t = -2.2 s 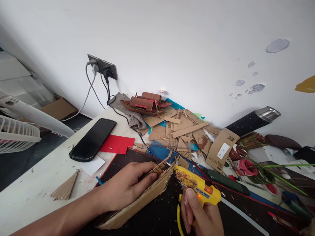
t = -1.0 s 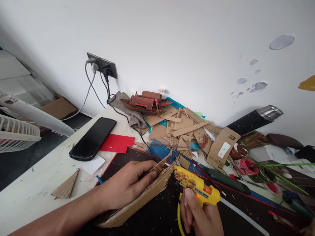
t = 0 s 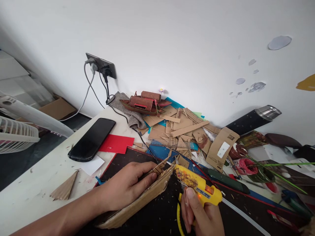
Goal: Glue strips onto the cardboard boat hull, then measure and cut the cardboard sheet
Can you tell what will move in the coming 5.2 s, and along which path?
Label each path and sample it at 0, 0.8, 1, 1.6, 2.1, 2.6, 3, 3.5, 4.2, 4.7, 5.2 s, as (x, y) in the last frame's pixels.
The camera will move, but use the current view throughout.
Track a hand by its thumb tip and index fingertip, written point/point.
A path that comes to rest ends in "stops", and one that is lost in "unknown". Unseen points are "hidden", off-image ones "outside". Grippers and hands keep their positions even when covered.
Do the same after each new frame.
cardboard boat hull: (140, 199) (140, 199) (140, 199) (141, 200) (141, 200) (141, 201) (130, 189) (117, 166) (158, 184) (164, 205) (167, 205)
yellow hot glue gun: (198, 185) (199, 185) (200, 185) (201, 184) (201, 184) (201, 183) (186, 186) (152, 195) outside stops
left hand: (158, 173)/(156, 184) (158, 173)/(156, 185) (159, 174)/(156, 186) (159, 174)/(157, 185) (159, 175)/(158, 186) (159, 177)/(158, 187) (146, 164)/(150, 164) (133, 137)/(135, 136) (179, 151)/(180, 138) (187, 170)/(185, 164) (188, 169)/(188, 163)
right hand: (187, 186)/(190, 225) (187, 185)/(190, 225) (187, 185)/(191, 226) (189, 185)/(191, 224) (189, 184)/(191, 222) (189, 182)/(191, 219) (173, 184)/(169, 197) (150, 199)/(153, 189) (178, 182)/(172, 175) (206, 180)/(192, 172) (203, 178)/(196, 172)

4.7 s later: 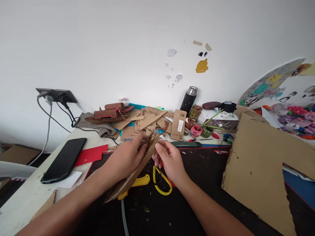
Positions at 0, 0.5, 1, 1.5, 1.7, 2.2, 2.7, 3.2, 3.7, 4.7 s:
cardboard boat hull: (135, 173) (138, 173) (137, 175) (136, 176) (136, 176) (134, 178) (133, 182) (132, 185) (132, 182) (131, 188)
left hand: (146, 144)/(148, 143) (147, 144)/(149, 141) (146, 143)/(148, 140) (147, 142)/(152, 138) (147, 143)/(152, 139) (146, 143)/(148, 141) (147, 143)/(150, 143) (148, 144)/(152, 144) (149, 143)/(155, 144) (149, 144)/(156, 147)
right hand: (155, 143)/(154, 146) (155, 143)/(156, 144) (154, 143)/(156, 147) (153, 144)/(156, 147) (153, 145)/(156, 148) (153, 145)/(157, 149) (154, 144)/(157, 150) (154, 145)/(158, 151) (153, 145)/(158, 151) (150, 149)/(155, 156)

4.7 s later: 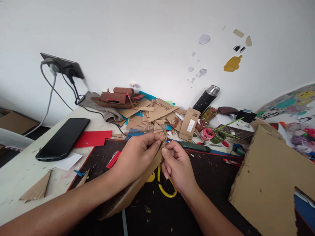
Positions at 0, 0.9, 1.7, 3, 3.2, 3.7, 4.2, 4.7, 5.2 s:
cardboard boat hull: (136, 185) (160, 187) (176, 190) (149, 182) (149, 182) (144, 185) (140, 185) (141, 186) (144, 187)
left hand: (162, 140)/(168, 144) (163, 142)/(167, 134) (166, 147)/(159, 145) (157, 146)/(158, 145) (157, 147)/(157, 148) (155, 146)/(158, 147) (156, 143)/(161, 141) (159, 142)/(164, 139) (159, 145)/(164, 140)
right hand: (163, 146)/(165, 154) (167, 142)/(168, 152) (173, 138)/(171, 149) (169, 141)/(167, 149) stops

